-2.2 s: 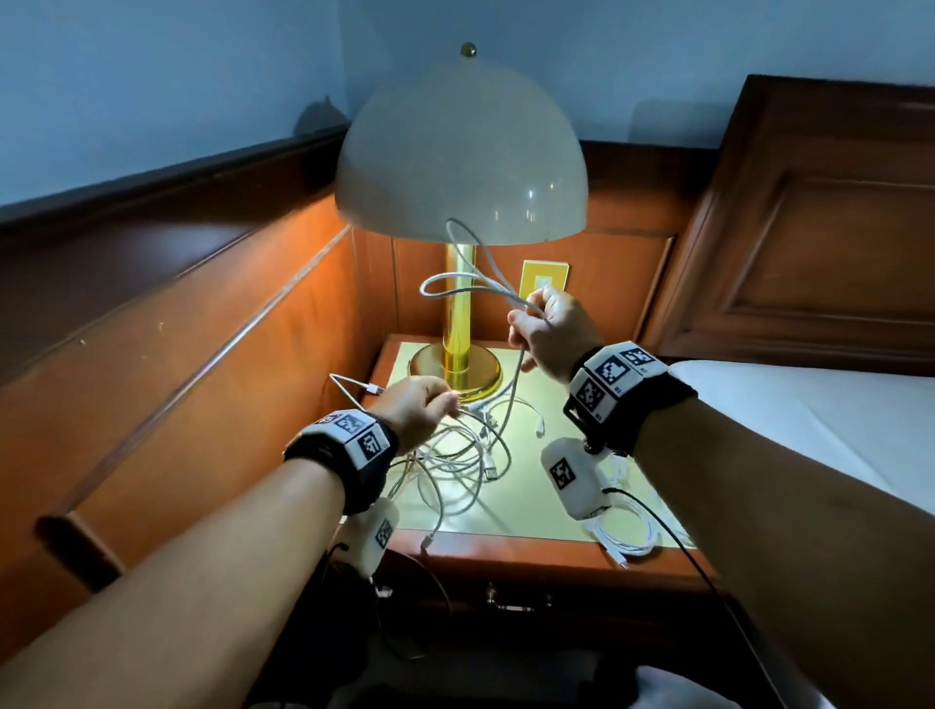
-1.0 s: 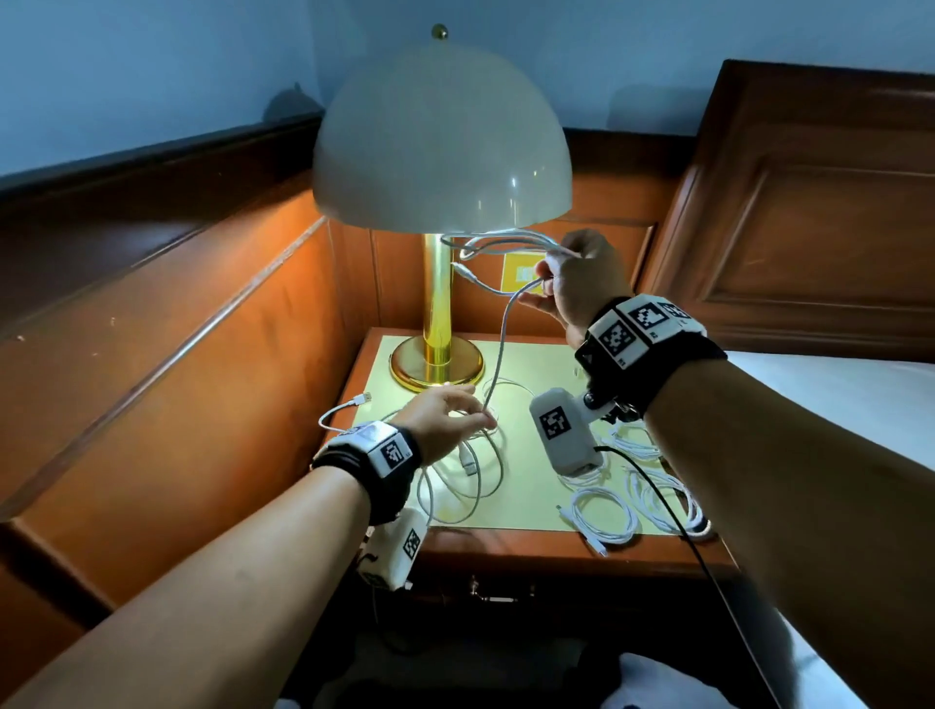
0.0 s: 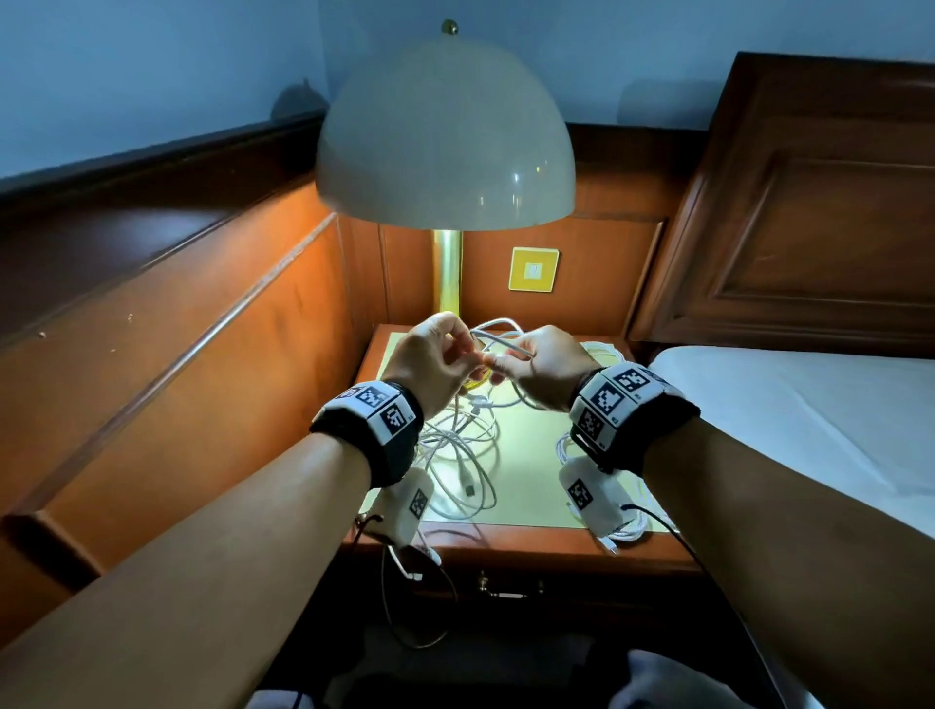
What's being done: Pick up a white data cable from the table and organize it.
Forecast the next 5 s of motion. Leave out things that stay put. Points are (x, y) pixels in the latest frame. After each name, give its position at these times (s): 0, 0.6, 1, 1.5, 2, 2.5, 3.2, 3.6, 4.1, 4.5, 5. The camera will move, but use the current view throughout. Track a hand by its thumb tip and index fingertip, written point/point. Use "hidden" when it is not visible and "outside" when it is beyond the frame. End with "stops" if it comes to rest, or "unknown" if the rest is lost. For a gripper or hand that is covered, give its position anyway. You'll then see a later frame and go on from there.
white data cable: (497, 344) (493, 335) (480, 316) (523, 274) (486, 318) (469, 323) (490, 306) (551, 584) (600, 625) (607, 616) (596, 655)
left hand: (481, 360)/(468, 353) (487, 376)/(485, 375) (495, 391)/(490, 387) (455, 399)/(450, 400) (428, 324)/(432, 327) (388, 296)/(388, 278) (422, 280)/(440, 277) (474, 496)/(481, 509) (577, 632)/(553, 648) (588, 613)/(577, 609) (522, 631)/(545, 633)
right hand: (482, 352)/(495, 378) (475, 341)/(523, 367) (487, 314)/(498, 340) (531, 267)/(525, 286) (509, 343)/(511, 347) (473, 349)/(490, 350) (510, 309)/(516, 335) (549, 644)/(543, 616) outside/(604, 708) (697, 630)/(705, 670) (734, 537)/(699, 543)

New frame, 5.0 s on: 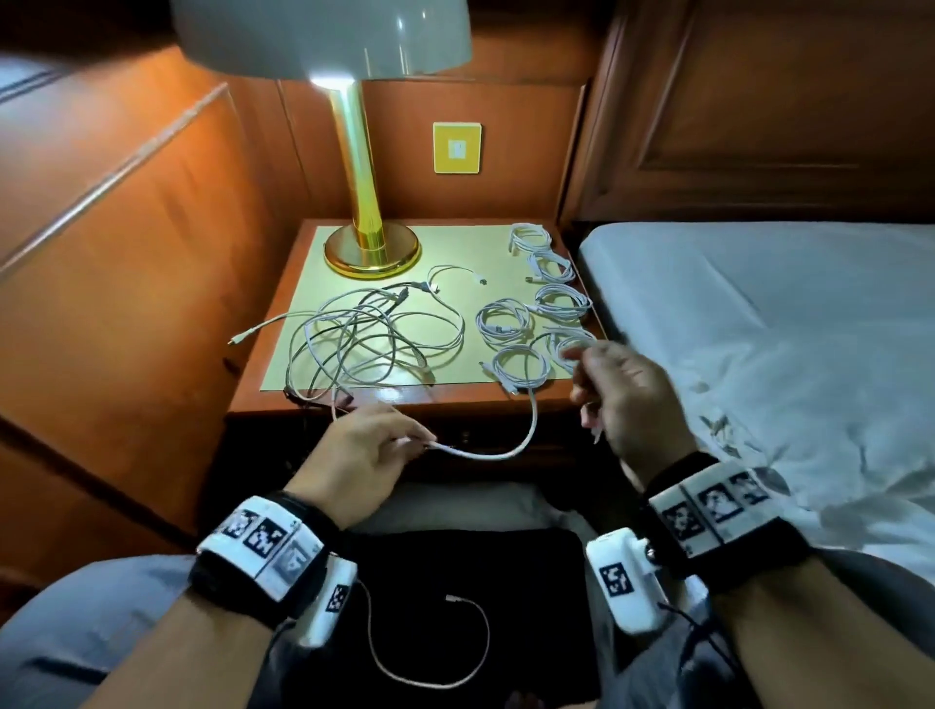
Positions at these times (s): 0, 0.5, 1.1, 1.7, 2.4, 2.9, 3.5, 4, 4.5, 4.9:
white data cable: (475, 455) (451, 462) (454, 453) (458, 447) (461, 475) (468, 369) (521, 442) (471, 455) (472, 465) (476, 447)
left hand: (420, 449)/(436, 446) (457, 444)/(462, 416) (433, 418)/(440, 416) (439, 407)/(447, 413) (456, 422)/(467, 421) (379, 383)/(379, 372) (462, 482)/(507, 477) (479, 471)/(460, 403) (455, 428)/(458, 404) (464, 438)/(472, 419)
right hand: (586, 351)/(559, 360) (485, 429)/(473, 457) (483, 459)/(476, 447) (497, 449)/(485, 452) (492, 414)/(484, 446) (558, 354)/(555, 375) (519, 409)/(519, 427) (489, 412)/(494, 447) (492, 416)/(487, 431) (519, 386)/(518, 409)

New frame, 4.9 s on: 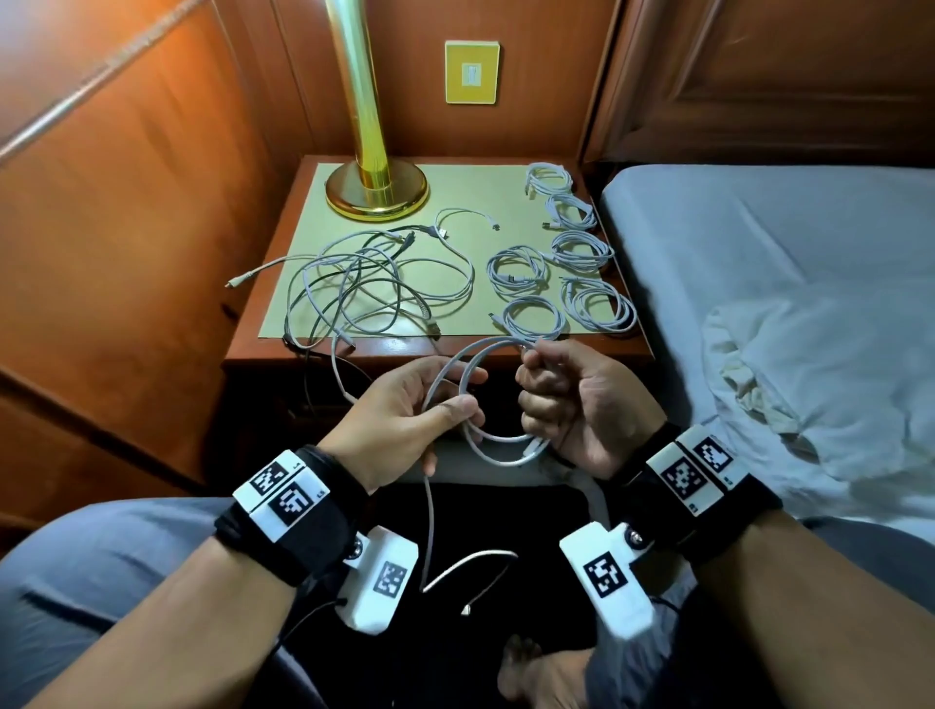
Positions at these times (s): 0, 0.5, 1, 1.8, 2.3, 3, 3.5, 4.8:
white data cable: (482, 402) (474, 410) (546, 332) (499, 368) (543, 339) (491, 380) (482, 384) (601, 357)
left hand: (469, 392)/(479, 372) (469, 369)/(484, 365) (400, 348)/(413, 340) (452, 430)/(487, 389) (438, 424)/(471, 416) (468, 402)/(475, 379) (482, 411)/(471, 393) (458, 416)/(438, 473)
right hand: (532, 338)/(530, 363) (521, 338)/(528, 373) (613, 291)/(623, 320) (558, 320)/(558, 353) (597, 303)/(587, 333) (541, 332)/(531, 368) (534, 339)/(527, 377) (704, 281)/(685, 308)

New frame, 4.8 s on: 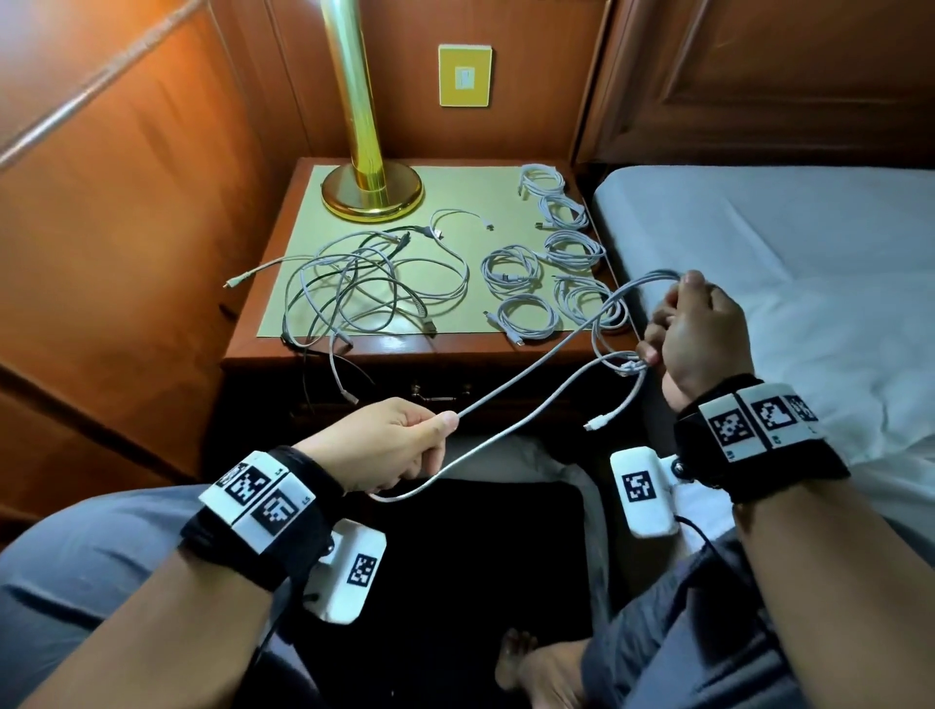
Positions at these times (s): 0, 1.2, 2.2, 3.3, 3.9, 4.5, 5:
white data cable: (592, 351) (570, 464) (631, 396) (514, 493) (526, 443) (517, 466) (485, 510)
left hand: (455, 409)/(436, 465) (459, 509)/(449, 425) (398, 539)/(385, 536) (510, 476)/(489, 471) (414, 421)/(445, 400) (481, 485)/(487, 484) (445, 434)/(452, 428)
right hand: (690, 277)/(672, 302) (635, 366)/(635, 410) (705, 339)/(687, 375) (511, 448)/(511, 486) (583, 357)/(598, 408) (515, 424)/(529, 456) (491, 436)/(520, 473)

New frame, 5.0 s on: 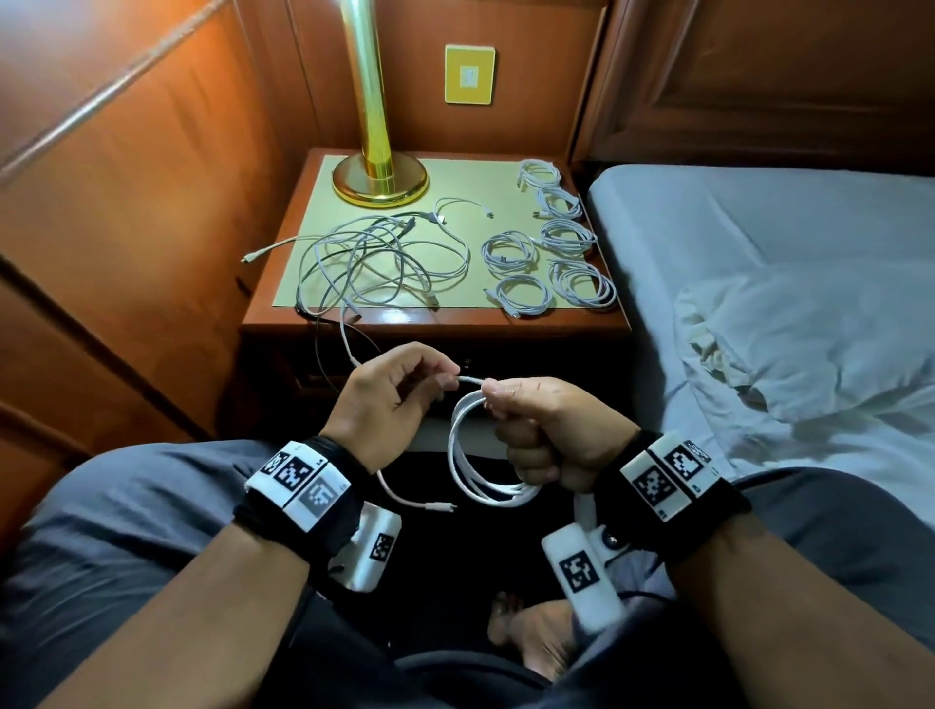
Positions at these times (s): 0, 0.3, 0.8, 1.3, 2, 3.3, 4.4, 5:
white data cable: (482, 443) (493, 424) (493, 411) (491, 404) (529, 359) (454, 359) (451, 360) (464, 351)
left hand: (447, 380)/(454, 375) (452, 367)/(474, 378) (470, 413)/(481, 384) (493, 399)/(477, 373) (451, 420)/(475, 416) (401, 345)/(426, 350) (407, 337)/(421, 346) (398, 340)/(413, 345)
right hand: (489, 376)/(513, 406) (516, 342)/(527, 391) (517, 338)/(525, 385) (520, 333)/(526, 379) (589, 298)/(578, 340) (490, 356)/(479, 379) (487, 357)/(482, 356) (508, 346)/(522, 345)

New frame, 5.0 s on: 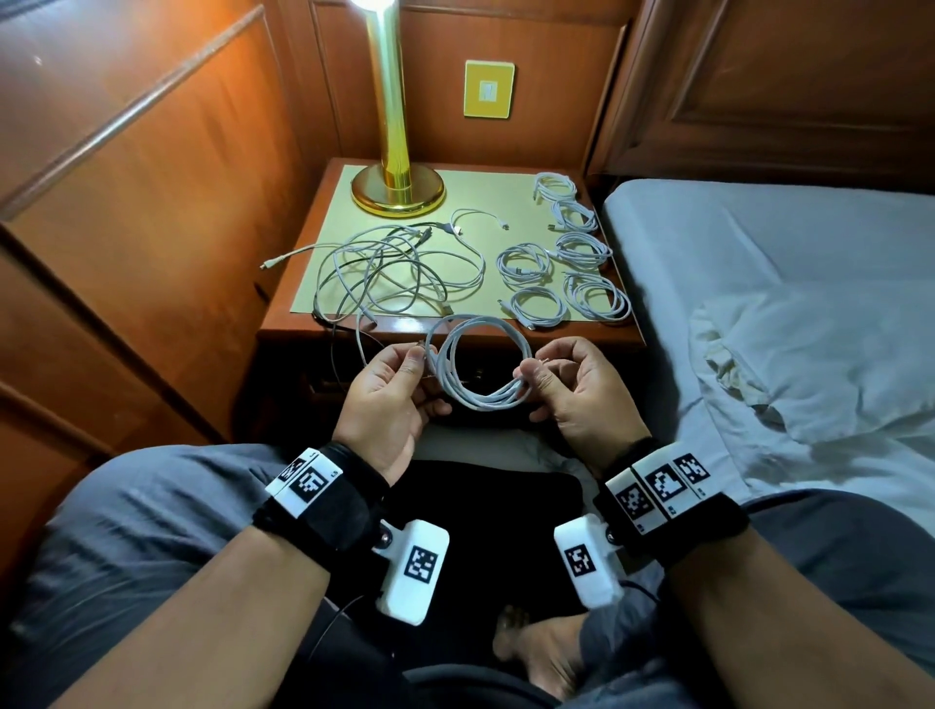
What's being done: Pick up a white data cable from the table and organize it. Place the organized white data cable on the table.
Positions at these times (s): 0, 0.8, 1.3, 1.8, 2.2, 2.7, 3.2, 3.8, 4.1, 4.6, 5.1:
white data cable: (479, 363) (468, 369) (500, 259) (538, 153) (534, 189) (506, 212) stops
white data cable: (444, 263) (444, 263) (444, 263) (444, 263) (444, 263) (446, 190) (448, 105) outside outside hidden hidden
left hand: (415, 350)/(430, 356) (445, 357)/(430, 340) (464, 249)/(448, 239) (453, 165)/(445, 178) (460, 225)/(456, 228) unknown
right hand: (524, 359)/(538, 358) (505, 381)/(517, 354) (539, 256)/(549, 247) (561, 156)/(569, 152) (556, 188)/(555, 190) (528, 213)/(532, 208) (530, 207)/(544, 215) (507, 94)/(492, 106) outside (442, 131)/(491, 66) (499, 73)/(489, 86)

